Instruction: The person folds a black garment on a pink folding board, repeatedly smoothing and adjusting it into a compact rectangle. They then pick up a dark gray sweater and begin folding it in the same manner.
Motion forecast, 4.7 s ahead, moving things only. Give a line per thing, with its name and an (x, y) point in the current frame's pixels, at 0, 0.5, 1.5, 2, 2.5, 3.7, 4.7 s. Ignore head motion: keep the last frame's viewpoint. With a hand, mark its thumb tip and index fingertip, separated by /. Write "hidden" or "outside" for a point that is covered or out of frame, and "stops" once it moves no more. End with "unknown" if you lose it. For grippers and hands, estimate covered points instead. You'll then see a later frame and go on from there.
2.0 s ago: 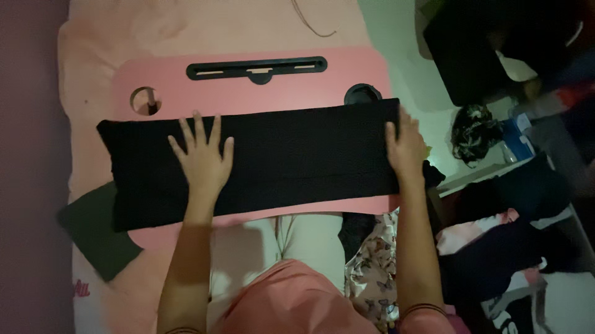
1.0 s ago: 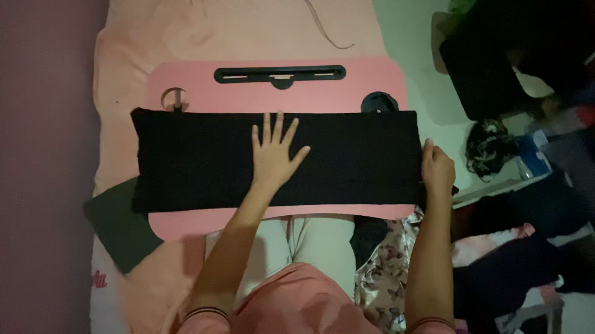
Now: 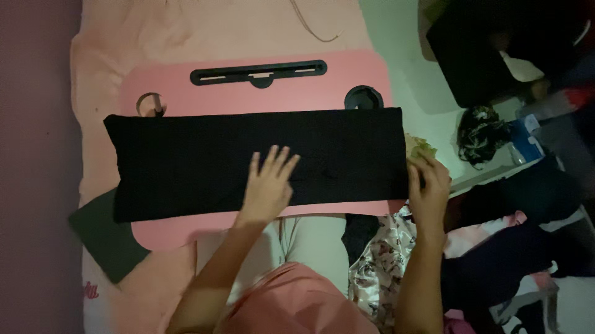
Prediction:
left hand: (289, 184)/(296, 158) (242, 187)/(252, 170) (153, 188)/(125, 181) (150, 186)/(145, 185) (155, 156)/(154, 152) (214, 163)/(192, 137) (323, 154)/(311, 123)
right hand: (407, 169)/(409, 158) (365, 140)/(375, 117) (300, 151)/(304, 144) (220, 157)/(231, 148) (240, 134)/(250, 129) (262, 164)/(271, 136) (375, 137)/(383, 119)

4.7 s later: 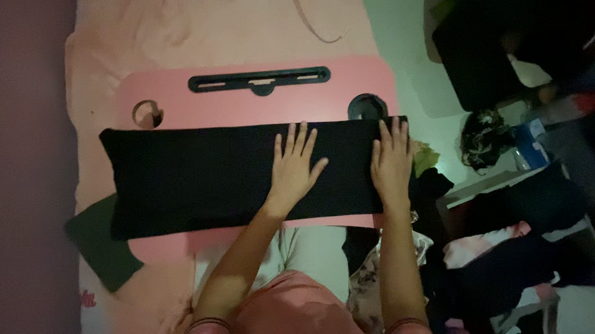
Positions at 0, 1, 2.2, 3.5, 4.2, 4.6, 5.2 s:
black garment: (258, 174) (258, 174) (258, 174) (263, 172) (256, 163) (230, 166) (221, 165)
left hand: (326, 158)/(313, 126) (266, 156)/(266, 141) (329, 183)/(300, 141) (266, 175)/(242, 144) (290, 147)/(302, 122) (271, 141)/(302, 123) (226, 147)/(259, 126)
right hand: (379, 141)/(387, 122) (415, 162)/(423, 144) (356, 155)/(374, 129) (404, 158)/(405, 164) (380, 153)/(387, 129) (314, 148)/(317, 124) (287, 156)/(298, 130)

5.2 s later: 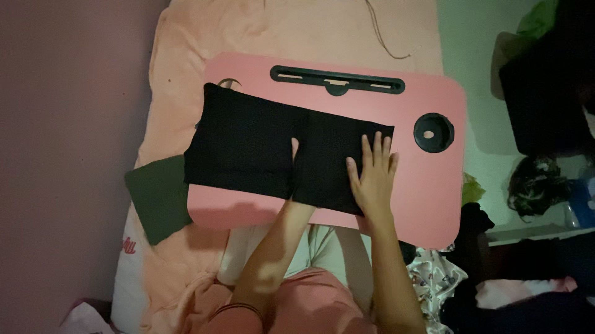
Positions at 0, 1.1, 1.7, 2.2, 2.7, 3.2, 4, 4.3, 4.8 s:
black garment: (288, 153) (284, 151) (284, 151) (283, 153) (281, 152) (281, 152) (281, 152) (281, 152) (303, 147)
left hand: (291, 138)/(326, 125) (308, 150)/(294, 123) (308, 148)/(298, 112) (360, 164)/(346, 126) (336, 147)/(337, 122) (332, 144)/(336, 117) (331, 143)/(337, 120) (327, 139)/(332, 117) (346, 137)/(349, 114)
right hand: (348, 158)/(364, 135) (342, 155)/(358, 132) (344, 151)/(360, 131) (376, 128)/(382, 124) (343, 144)/(356, 126) (342, 145)/(358, 124) (331, 181)/(347, 153) (352, 186)/(376, 162) (355, 170)/(374, 146)

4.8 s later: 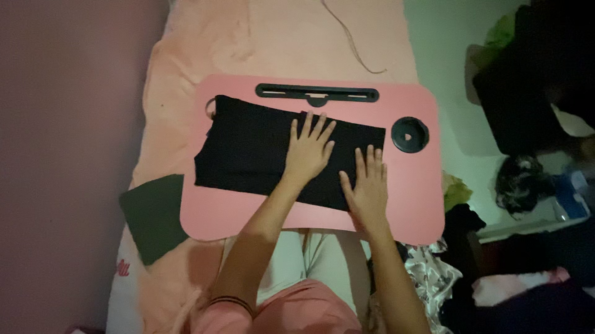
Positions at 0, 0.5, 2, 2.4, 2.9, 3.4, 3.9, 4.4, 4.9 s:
black garment: (290, 154) (305, 150) stops
left hand: (332, 145)/(332, 123) (379, 140)/(373, 96) (386, 139)/(383, 98) (396, 149)/(397, 106) (396, 139)/(395, 102) (399, 132)/(399, 101) (399, 134)/(399, 103) (396, 128)/(396, 101) (397, 128)/(398, 100)
right hand: (341, 174)/(358, 151) (321, 178)/(327, 153) (344, 207)/(336, 196) (348, 217)/(351, 191) (361, 183)/(376, 157) (388, 173)/(397, 158) (376, 214)/(384, 201) (378, 166)/(385, 154) (388, 168)/(395, 156)

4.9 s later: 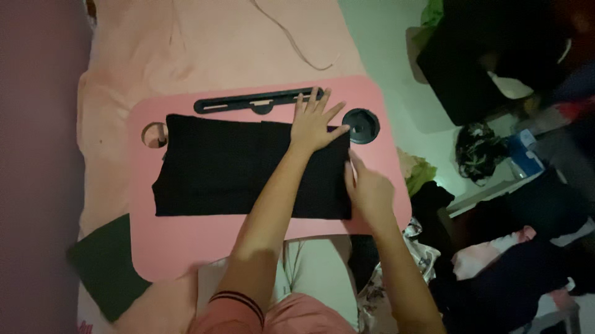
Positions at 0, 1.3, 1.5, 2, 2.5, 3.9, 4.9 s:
black garment: (254, 168) (254, 168) (254, 168) (262, 179) (264, 179) (257, 193) (237, 185)
left hand: (348, 130)/(344, 101) (306, 215)/(310, 143) (278, 215)/(281, 144) (306, 170)/(295, 136) (252, 169)/(250, 147) (227, 168)/(253, 144) (176, 185)/(178, 175)
right hand: (346, 172)/(351, 158) (347, 210)/(346, 150) (348, 211)/(348, 150) (317, 183)/(325, 155) (268, 184)/(270, 166) (313, 163)/(312, 141) (218, 179)/(221, 151)

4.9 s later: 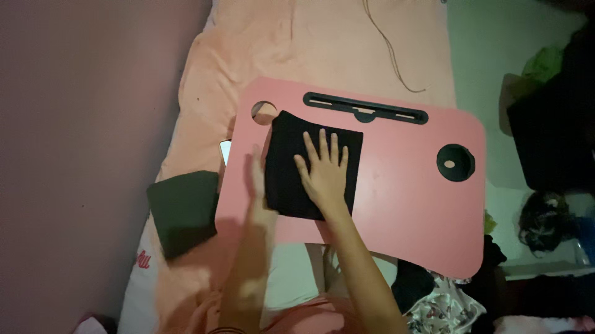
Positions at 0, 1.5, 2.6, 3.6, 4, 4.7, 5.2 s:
black garment: (312, 170) (376, 230) outside outside outside stops
butterfly-print satin garment: (446, 308) (446, 308) (446, 308) (446, 308) outside outside outside
dark gray sweater: (413, 283) (413, 283) (413, 283) (413, 283) (413, 283) (440, 302) outside
left hand: (258, 153)/(257, 144) (326, 194)/(342, 192) (503, 286)/(515, 306) outside (466, 264)/(462, 267) (416, 301)/(422, 282) (537, 306)/(528, 301)
right hand: (295, 159)/(306, 133) (327, 267)/(322, 234) outside outside (472, 330)/(476, 323) outside outside

